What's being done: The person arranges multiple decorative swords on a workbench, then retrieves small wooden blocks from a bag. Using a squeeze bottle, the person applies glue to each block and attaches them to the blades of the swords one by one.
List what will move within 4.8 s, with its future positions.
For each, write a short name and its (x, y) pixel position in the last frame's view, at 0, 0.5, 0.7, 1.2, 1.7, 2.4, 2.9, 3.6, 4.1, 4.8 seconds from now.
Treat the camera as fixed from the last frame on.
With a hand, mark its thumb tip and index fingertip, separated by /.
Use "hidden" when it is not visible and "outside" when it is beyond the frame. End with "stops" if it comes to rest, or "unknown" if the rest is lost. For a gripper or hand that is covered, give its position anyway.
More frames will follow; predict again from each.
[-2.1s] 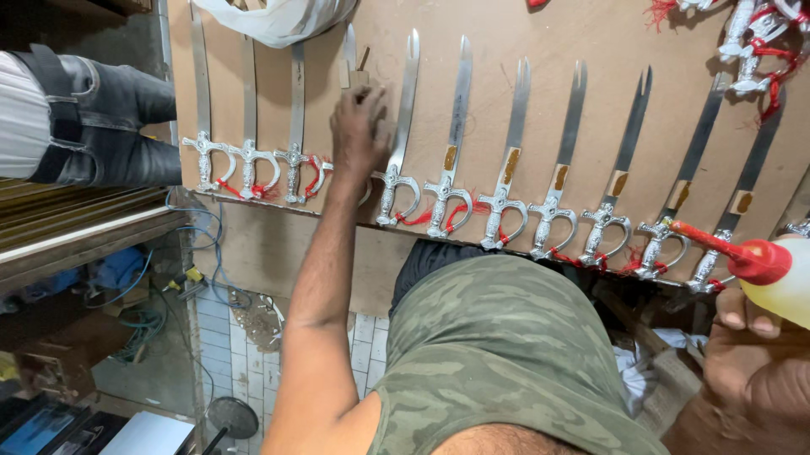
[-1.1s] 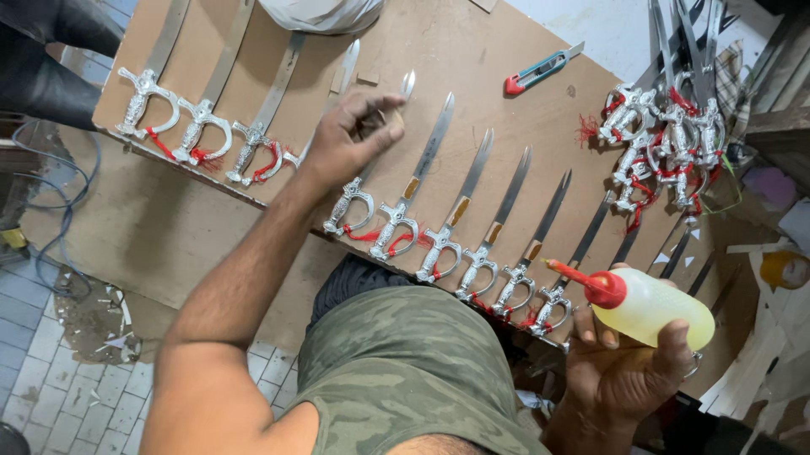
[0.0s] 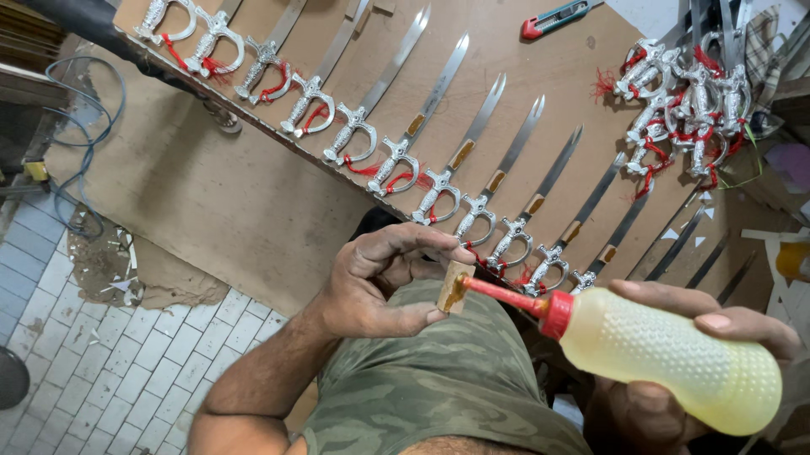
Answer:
squeeze glue bottle with red nozzle: (658, 354) (643, 363) (601, 358) (553, 262) (494, 297) (483, 313) (431, 253) (369, 214) (426, 277) (464, 216)
small wooden block: (454, 287) (438, 290) (411, 248) (351, 38) (373, 84) (367, 81) stops
small wooden block: (383, 8) (383, 8) (383, 8) (383, 8) (383, 8) (350, 25) (303, 49) (251, 35) (243, 21) (317, 26)
left hand: (434, 315)/(447, 241) (418, 317)/(436, 241) (396, 279)/(417, 198) (341, 78)/(357, 34) (360, 103)/(379, 85) (390, 2)/outside (285, 91)/(335, 56) (241, 101)/(296, 63) (246, 103)/(302, 66) (314, 64)/(323, 34)
right hand: (647, 376)/(716, 315) (619, 381)/(694, 326) (584, 370)/(664, 319) (558, 279)/(571, 259) (505, 312)/(510, 298) (485, 331)/(492, 318) (412, 249)/(462, 244) (390, 144)/(395, 158) (394, 275)/(446, 249) (453, 223)/(470, 226)

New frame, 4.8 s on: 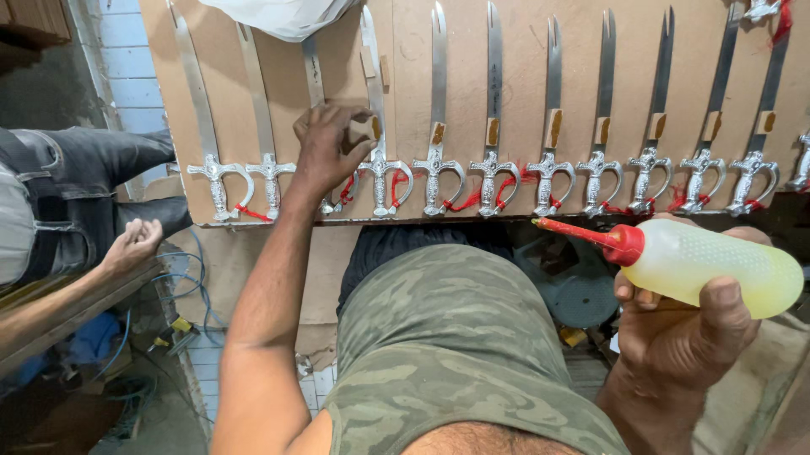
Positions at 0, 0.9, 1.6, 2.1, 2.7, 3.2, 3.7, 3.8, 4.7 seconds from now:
squeeze glue bottle with red nozzle: (706, 267) (718, 277) (714, 279) (691, 353) (699, 375) (704, 365) (717, 369) (684, 373) (696, 263)
small wooden block: (368, 62) hidden (409, 108) (461, 259) (459, 280) (459, 290) (452, 280) (452, 279) (312, 129)
left hand: (371, 146)/(364, 115) (371, 85)/(365, 43) (408, 136)/(403, 87) (438, 295)/(457, 222) (437, 309)/(459, 242) (437, 323)/(462, 252) (431, 317)/(455, 240) (431, 316)/(454, 240) (308, 149)/(304, 112)
right hand: (717, 293)/(708, 265) (734, 307)/(726, 280) (723, 317)/(723, 268) (672, 379)/(712, 305) (638, 364)/(681, 298) (668, 356)/(657, 309) (668, 370)/(656, 308) (652, 377)/(661, 308) (741, 295)/(712, 252)

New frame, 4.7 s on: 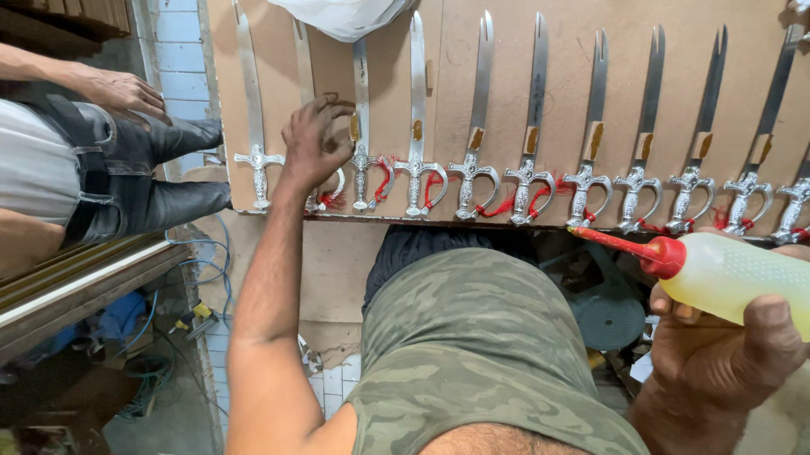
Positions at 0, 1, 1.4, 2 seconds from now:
squeeze glue bottle with red nozzle: (747, 281) (789, 320) (799, 334) outside
small wooden block: (429, 75) (491, 123) (522, 147) (569, 347)
left hand: (349, 146)/(349, 110) (434, 76)/(440, 56) (510, 175)/(516, 121) (543, 372)/(552, 300)
right hand: (796, 316)/(765, 271) outside/(798, 318) (809, 366)/outside (795, 432)/outside

